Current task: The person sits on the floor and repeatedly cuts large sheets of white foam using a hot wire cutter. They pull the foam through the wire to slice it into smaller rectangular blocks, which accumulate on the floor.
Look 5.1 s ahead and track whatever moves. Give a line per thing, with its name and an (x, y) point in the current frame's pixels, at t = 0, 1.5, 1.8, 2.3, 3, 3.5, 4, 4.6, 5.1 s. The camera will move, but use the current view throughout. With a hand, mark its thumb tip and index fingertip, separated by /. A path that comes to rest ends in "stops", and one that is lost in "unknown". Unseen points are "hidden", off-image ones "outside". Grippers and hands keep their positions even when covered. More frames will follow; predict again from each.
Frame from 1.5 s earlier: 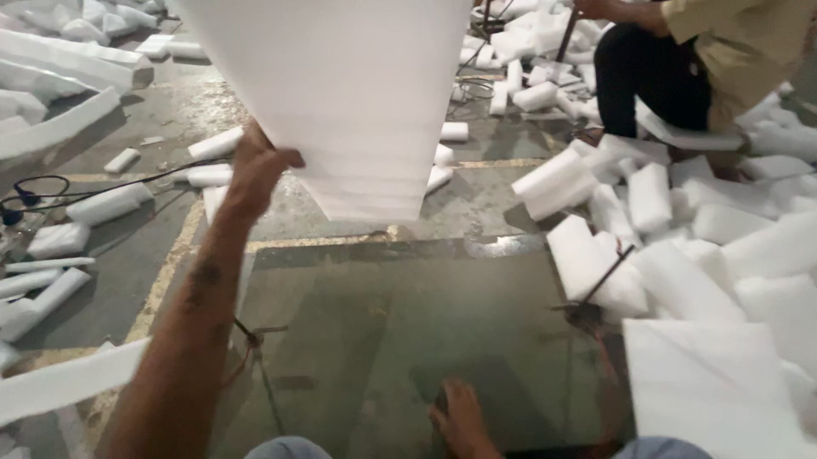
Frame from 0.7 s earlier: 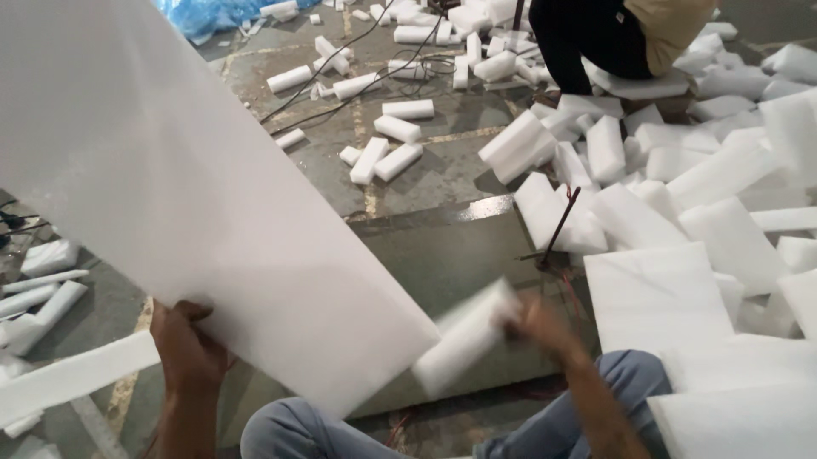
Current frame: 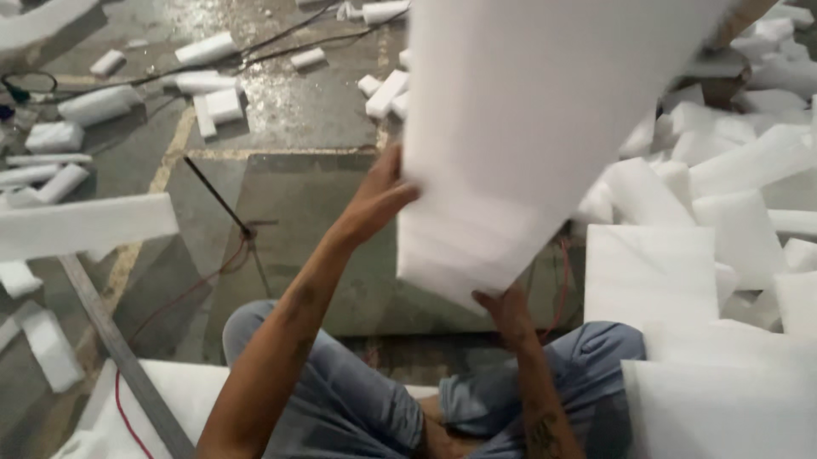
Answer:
large white foam sheet: (523, 128) (544, 116) (515, 115) (460, 107) (392, 81) (365, 90) (350, 88) (339, 51) (407, 79)
left hand: (414, 193)/(417, 143) (438, 144)/(454, 105) (418, 131)/(429, 89) (380, 124)/(395, 86) (339, 117)/(347, 86) (321, 114)/(328, 85) (313, 114)/(316, 82) (301, 90)/(307, 68) (341, 85)/(355, 62)
right hand: (481, 291)/(482, 276) (469, 258)/(496, 242) (452, 244)/(484, 239) (430, 239)/(459, 232) (400, 226)/(429, 215) (386, 219)/(414, 206) (379, 213)/(406, 199) (393, 279)/(412, 253) (448, 246)/(460, 231)

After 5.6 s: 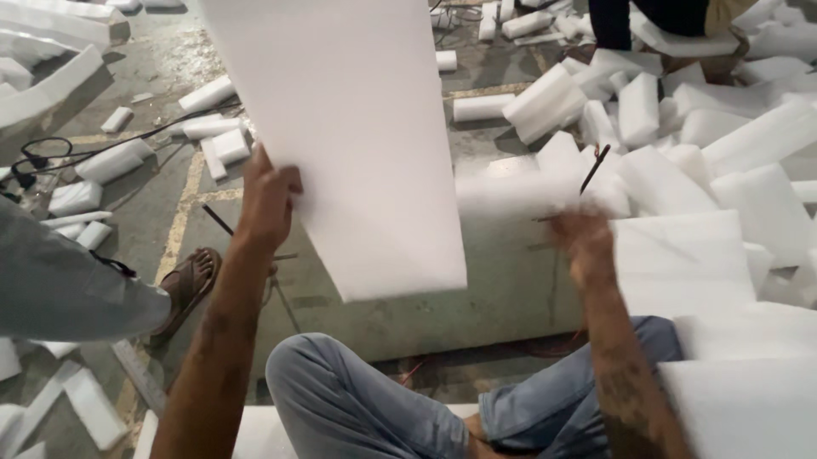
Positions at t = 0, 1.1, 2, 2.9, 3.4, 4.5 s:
large white foam sheet: (351, 128) (615, 134) (635, 160) (571, 152) (497, 149) (381, 142)
small white foam block: (513, 198) (457, 106) stops
left hand: (296, 182)/(296, 150) (506, 178)/(507, 135) (509, 200)/(526, 166) (474, 177)/(477, 146) (428, 164)/(429, 131) (343, 154)/(339, 136)
right hand: (583, 220)/(574, 210) (545, 297)/(574, 274) (525, 301)/(552, 294) (496, 272)/(521, 254) (468, 259)/(499, 253) (401, 241)/(429, 227)

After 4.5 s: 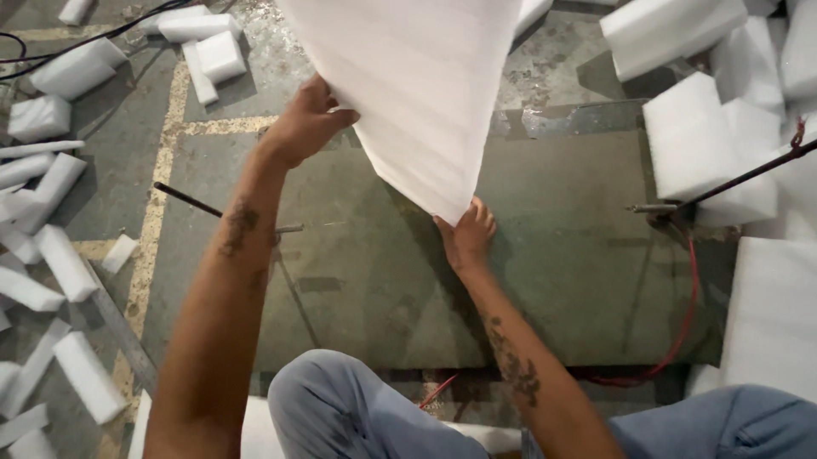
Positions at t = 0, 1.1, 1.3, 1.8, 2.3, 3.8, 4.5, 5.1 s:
large white foam sheet: (415, 83) (393, 40) (454, 108) (177, 183) (391, 129) outside (682, 129) (515, 110)
small white foam block: hidden hidden hidden (612, 389) hidden (657, 47) stops
left hand: (359, 114)/(352, 80) (272, 57)/outside (338, 196)/(318, 101) (283, 429)/(247, 349) (412, 385)/(397, 325) (620, 222)/(641, 151) (554, 180)/(568, 118) (468, 154)/(467, 118)
right hand: (432, 216)/(470, 198) (480, 317)/(511, 275) (555, 361)/(566, 300) (617, 292)/(622, 283) (557, 425)/(575, 343) (590, 313)/(626, 304) (560, 276)/(597, 268) (501, 246)/(543, 238)

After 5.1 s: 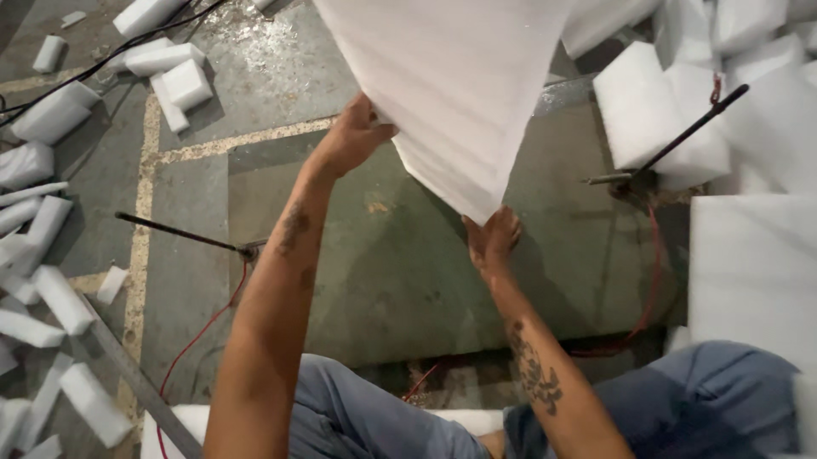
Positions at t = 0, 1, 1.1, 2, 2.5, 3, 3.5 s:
large white foam sheet: (447, 83) (339, 83) (331, 81) (181, 117) (133, 334) (425, 183) (717, 159)
small white foam block: hidden hidden hidden hidden (594, 43) outside outside
left hand: (398, 127)/(394, 94) (316, 130)/(307, 96) (311, 131)/(301, 96) (290, 316)/(294, 281) (284, 429)/(251, 383) (406, 364)/(388, 319) (616, 272)/(680, 154)
right hand: (463, 216)/(505, 204) (410, 209)/(440, 185) (411, 210)/(438, 185) (531, 358)/(527, 305) (673, 153)/(669, 118) (527, 371)/(530, 321) (611, 323)/(653, 297)

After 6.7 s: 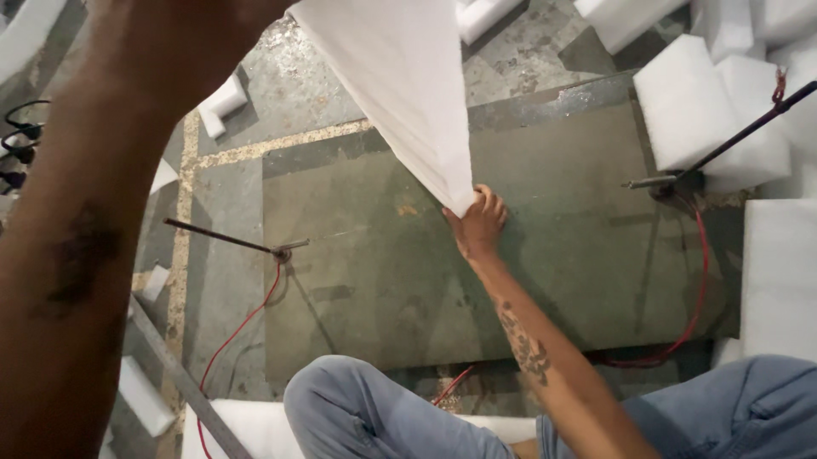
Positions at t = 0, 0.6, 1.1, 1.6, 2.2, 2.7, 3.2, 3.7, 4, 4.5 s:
large white foam sheet: (402, 77) (340, 79) outside outside outside (745, 210) (723, 225) (669, 155) (660, 154) (615, 132)
small white foam block: hidden hidden hidden (614, 362) outside (304, 62) stops
right hand: (443, 211)/(476, 193) (450, 244)/(479, 217) (501, 297)/(537, 255) (635, 373)/(617, 341) outside/(549, 364) (628, 360)/(667, 327) (623, 339)/(670, 318) (579, 300)/(604, 283) (574, 292)/(589, 281) (556, 269)/(573, 250)

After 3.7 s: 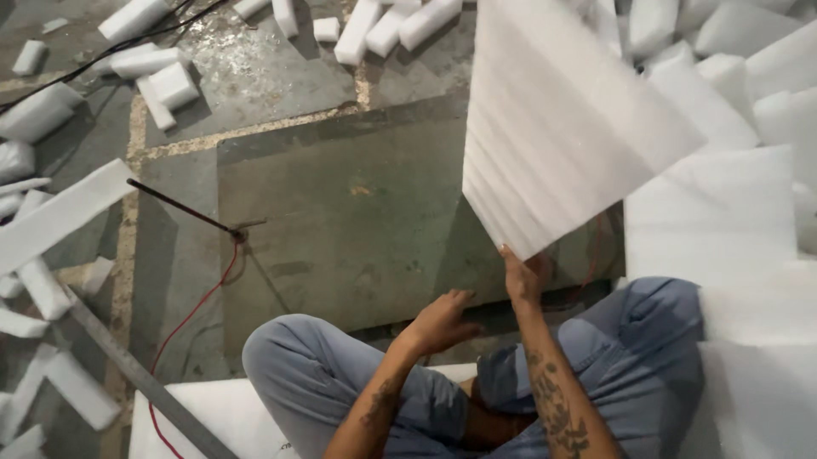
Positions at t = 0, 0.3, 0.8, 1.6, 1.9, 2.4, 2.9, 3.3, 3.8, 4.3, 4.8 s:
large white foam sheet: (562, 128) (555, 126) (522, 110) (433, 88) (403, 80) (376, 82) (319, 79) (289, 75) (215, 13) (271, 180) (235, 286)
small white foam block: hidden hidden hidden hidden hidden hidden hidden hidden hidden (476, 245) (407, 21)
left hand: (475, 331)/(472, 293) (478, 322)/(471, 288) (478, 304)/(465, 266) (380, 110)/(331, 54) (350, 102)/(330, 48) (327, 97)/(323, 66) (301, 105)/(298, 75) (288, 111)/(286, 80) (223, 85)/(222, 76) (264, 256)/(269, 235) (260, 370)/(238, 337)
right hand: (502, 247)/(522, 235) (498, 240)/(510, 232) (483, 223)/(497, 207) (438, 192)/(454, 175) (420, 192)/(442, 174) (403, 193)/(435, 176) (384, 190)/(413, 176) (382, 191)/(409, 168) (420, 257)/(427, 246) (491, 218)/(479, 220) (582, 49)/(565, 44)

